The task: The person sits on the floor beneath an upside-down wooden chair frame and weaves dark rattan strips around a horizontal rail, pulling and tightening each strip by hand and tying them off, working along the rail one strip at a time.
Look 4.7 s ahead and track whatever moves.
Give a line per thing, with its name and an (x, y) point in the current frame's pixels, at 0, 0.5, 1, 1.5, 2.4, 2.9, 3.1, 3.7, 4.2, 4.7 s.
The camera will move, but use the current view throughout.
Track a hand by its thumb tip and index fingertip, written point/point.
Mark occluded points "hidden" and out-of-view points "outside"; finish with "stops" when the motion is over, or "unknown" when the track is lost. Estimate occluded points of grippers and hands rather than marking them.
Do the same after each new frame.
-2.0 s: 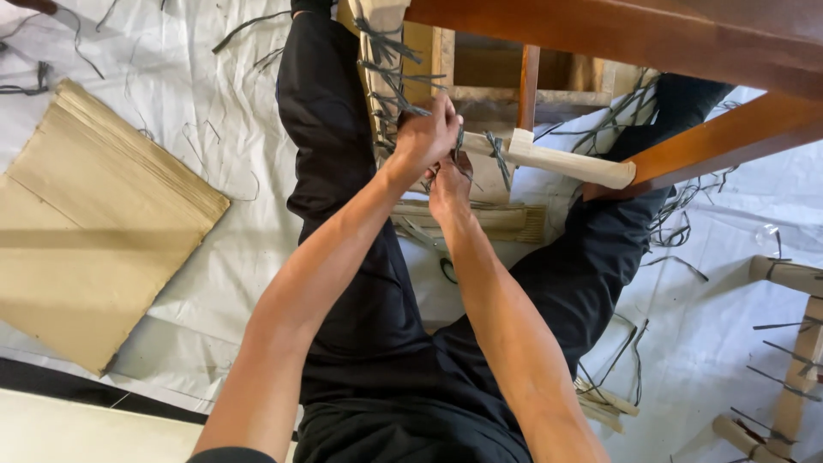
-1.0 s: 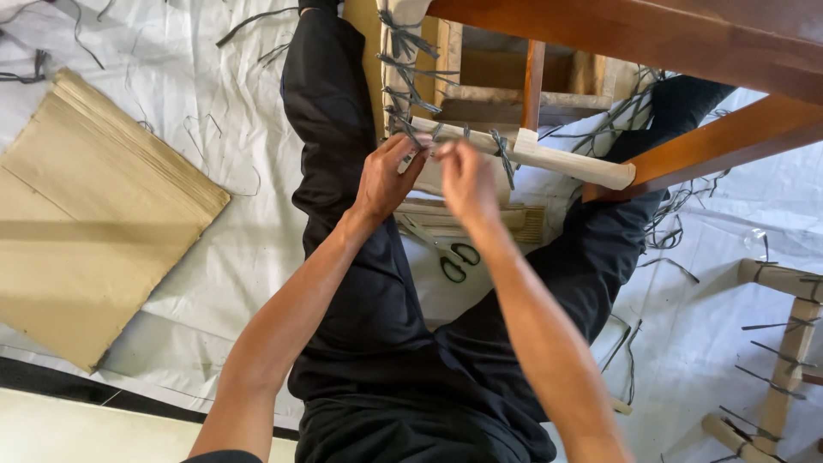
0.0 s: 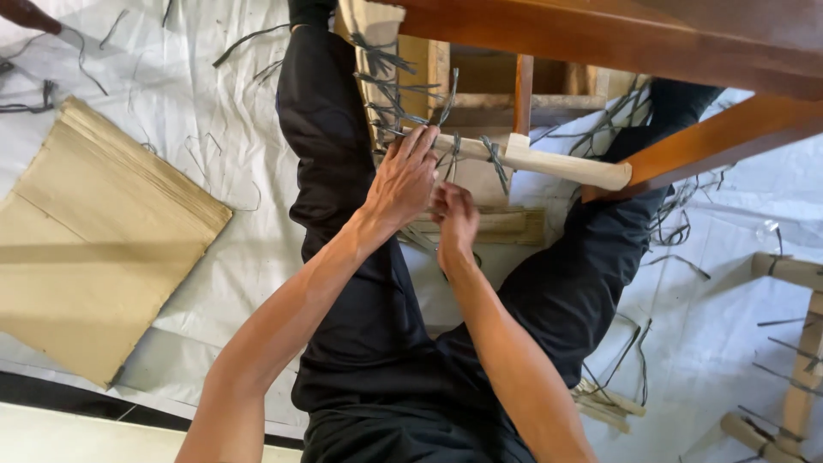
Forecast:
dark rattan strip (short tie): (442, 129) (440, 133) (438, 135) (434, 144) (427, 152) (413, 161) (417, 154) (430, 141) (430, 142) (416, 140)
left hand: (435, 174)/(430, 156) (438, 177)/(437, 156) (438, 172)/(433, 159) (439, 171)/(433, 161) (421, 175)/(420, 186) (418, 171)/(418, 171) (415, 171)/(413, 169) (412, 183)/(418, 183) (417, 193)/(423, 193) (402, 173)/(401, 168)
right hand: (459, 183)/(445, 184) (448, 156)/(445, 130) (433, 156)/(446, 141) (425, 164)/(425, 156) (413, 215)/(412, 205) (428, 158)/(416, 143) (428, 150)/(423, 143) (427, 101)/(432, 105) (432, 99)/(436, 104) (428, 119)/(430, 118)

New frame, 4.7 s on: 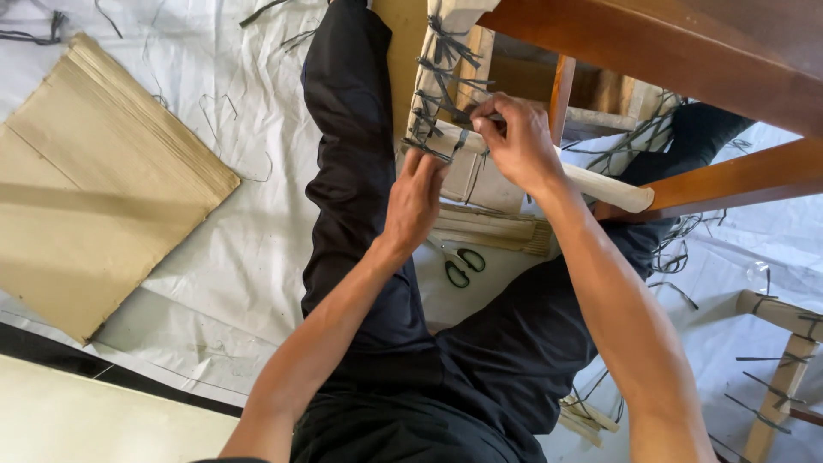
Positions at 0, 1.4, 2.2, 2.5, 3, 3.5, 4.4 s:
dark rattan strip (short tie): (460, 139) (464, 144) (463, 145) (466, 140) (467, 136) (465, 129) (481, 127)
left hand: (440, 170)/(440, 165) (461, 149)/(455, 148) (459, 154)/(462, 141) (456, 148)/(460, 150) (443, 146)/(451, 151) (442, 159)/(444, 170) (470, 131)/(470, 120)
right hand: (477, 120)/(478, 119) (467, 156)/(460, 145) (467, 150)/(465, 143) (479, 147)/(477, 142) (485, 118)/(489, 119) (488, 118)/(502, 112) (479, 153)/(483, 148)

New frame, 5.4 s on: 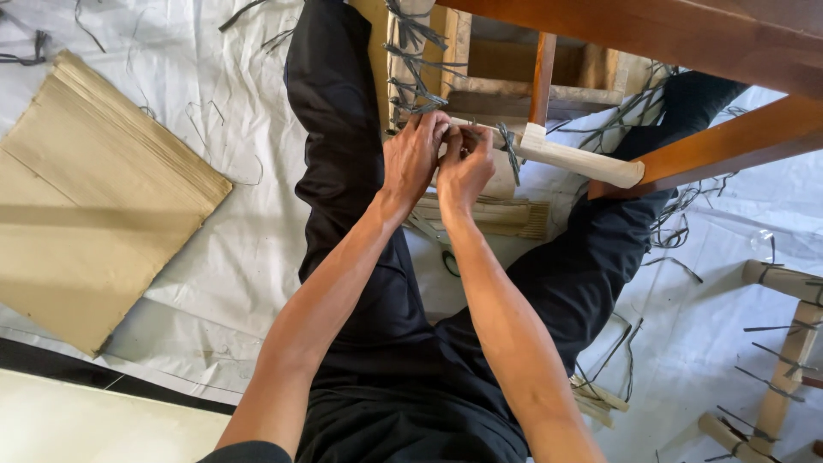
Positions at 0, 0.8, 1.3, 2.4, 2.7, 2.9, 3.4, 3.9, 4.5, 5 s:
dark rattan strip (long, bent): hidden hidden hidden hidden hidden (619, 346) (619, 346) (619, 346) (616, 327) (589, 334)
left hand: (445, 125)/(442, 121) (444, 124)/(443, 120) (437, 129)/(442, 121) (436, 131)/(437, 123) (433, 128)/(434, 118) (428, 143)/(433, 126) (432, 224)/(434, 213) (430, 239)/(431, 232) (427, 260)/(427, 253) (427, 264)/(428, 257)
right hand: (457, 127)/(461, 131) (446, 137)/(445, 128) (450, 137)/(447, 133) (448, 140)/(442, 144) (450, 153)/(446, 157) (457, 198)/(455, 199) (466, 229)/(464, 225) (595, 270)/(601, 263) (578, 345)/(591, 347) (602, 369)/(625, 381)

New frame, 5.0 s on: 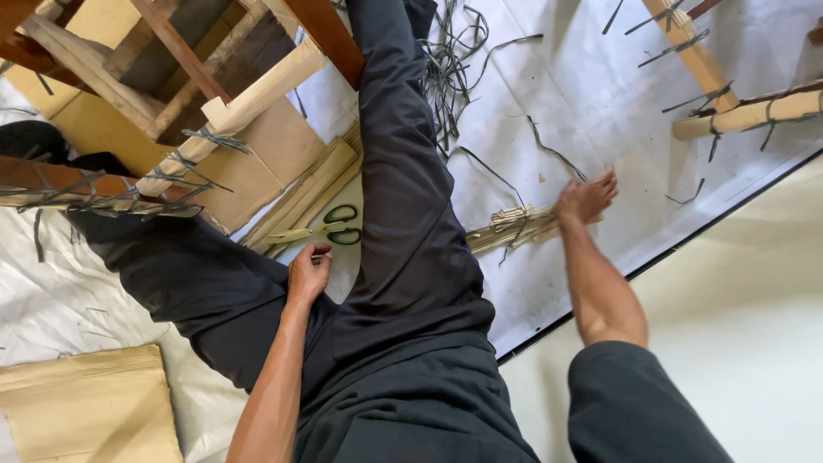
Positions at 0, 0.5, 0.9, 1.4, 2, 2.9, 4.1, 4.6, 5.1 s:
dark rattan strip (curved): (554, 152) (587, 102) (522, 162) (553, 114) stops
dark rattan strip (long, tangled): hidden hidden hidden (454, 81) (526, 25) (319, 188) (340, 198) (312, 166) (274, 126)
narrow corrugated cardboard strip: (540, 215) (533, 189) (535, 200) stops
left hand: (327, 254)/(327, 247) (327, 255)/(327, 249) (331, 255)/(330, 249) (333, 257)/(334, 250) (343, 255)/(344, 249) (301, 207)/(303, 204) (318, 196)/(314, 195) (290, 224)/(270, 217) (213, 119)/(187, 96)
right hand: (578, 176)/(608, 165) (589, 125)/(587, 128) (524, 150)/(530, 147) (455, 94)/(469, 67) (523, 12)/(527, 17) (314, 171)/(318, 176) (372, 182)/(375, 188) (336, 162)/(339, 172) (299, 119)/(300, 127)

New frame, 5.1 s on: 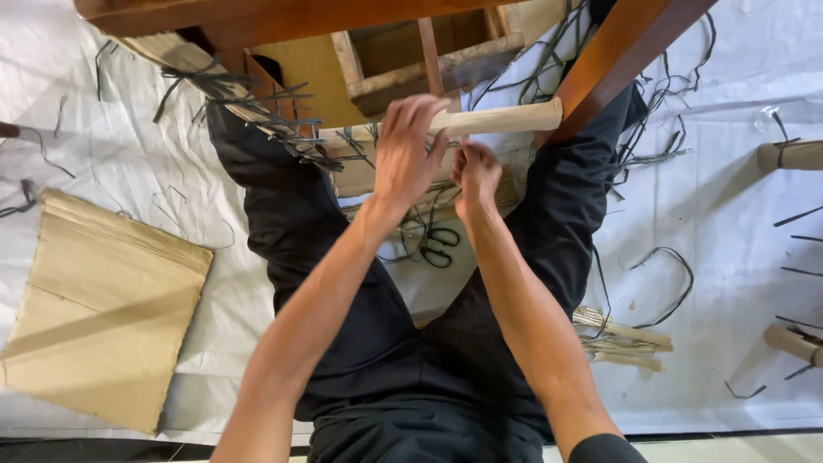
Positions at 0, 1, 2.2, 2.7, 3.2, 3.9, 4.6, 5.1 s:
dark rattan strip (long, tangled): (460, 148) (462, 139) (469, 97) (456, 120) stops
left hand: (442, 129)/(440, 103) (465, 110)/(462, 102) (461, 101)/(465, 96) (465, 92)/(461, 97) (482, 76)/(465, 85) (458, 131)/(455, 139) (453, 140)/(450, 132) (450, 152)/(454, 154)
right hand: (467, 145)/(463, 151) (463, 161)/(452, 164) (494, 71)/(482, 80) (451, 132)/(456, 103) (457, 146)/(447, 146) (459, 156)/(458, 157) (464, 126)/(459, 115) (469, 94)/(468, 96)

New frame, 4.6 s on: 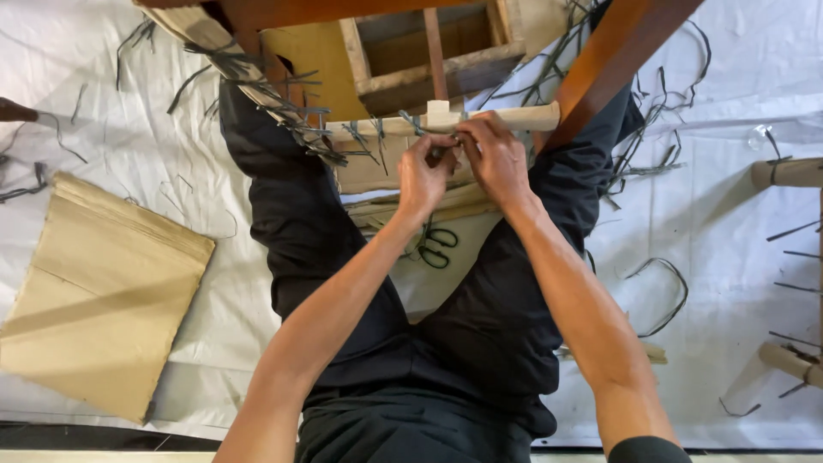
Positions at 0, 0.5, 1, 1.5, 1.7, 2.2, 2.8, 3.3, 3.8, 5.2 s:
dark rattan strip (long, tangled): (459, 134) (463, 135) (458, 126) (462, 133) (464, 136) (462, 134) (465, 132) (465, 135) (466, 136) (481, 133)
left hand: (454, 151)/(452, 144) (451, 163)/(454, 165) (458, 118)/(449, 123) (445, 134)/(452, 129) (455, 138)/(462, 124) (459, 128)/(464, 143) (452, 159)/(451, 167) (455, 171)/(457, 174) (454, 147)/(454, 151) (471, 130)/(464, 129)
right hand: (465, 138)/(460, 128) (471, 108)/(470, 110) (463, 134)/(464, 128) (464, 123)/(470, 129) (465, 130)/(467, 130) (480, 140)/(472, 131) (476, 103)/(479, 104) (471, 152)/(470, 140) (467, 152)/(466, 143) (478, 136)/(486, 140)

